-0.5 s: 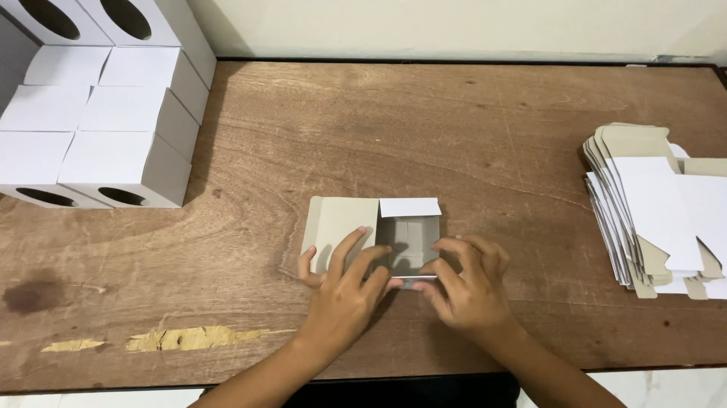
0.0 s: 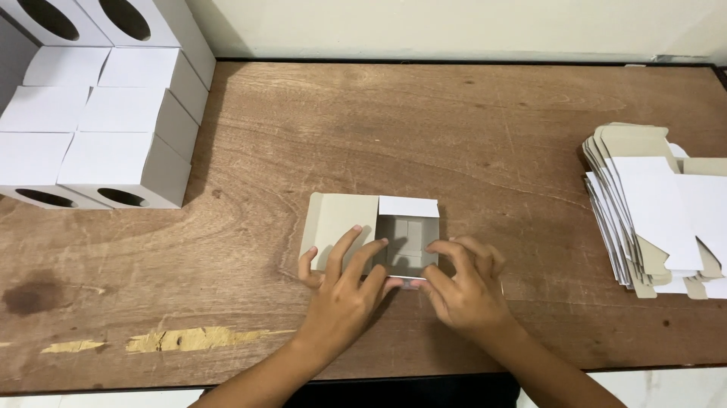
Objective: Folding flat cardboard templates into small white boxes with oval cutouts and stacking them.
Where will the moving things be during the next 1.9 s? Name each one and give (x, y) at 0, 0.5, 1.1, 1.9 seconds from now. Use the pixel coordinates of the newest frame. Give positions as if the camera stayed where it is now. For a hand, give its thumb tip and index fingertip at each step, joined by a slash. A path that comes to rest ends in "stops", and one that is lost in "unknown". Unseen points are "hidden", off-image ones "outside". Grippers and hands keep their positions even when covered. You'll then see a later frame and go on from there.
left hand: (403, 278)/(380, 279) (390, 273)/(394, 276) (395, 278)/(400, 279) (369, 274)/(387, 258)
right hand: (418, 281)/(432, 279) (407, 289)/(424, 278) (408, 285)/(426, 283) (426, 288)/(429, 251)

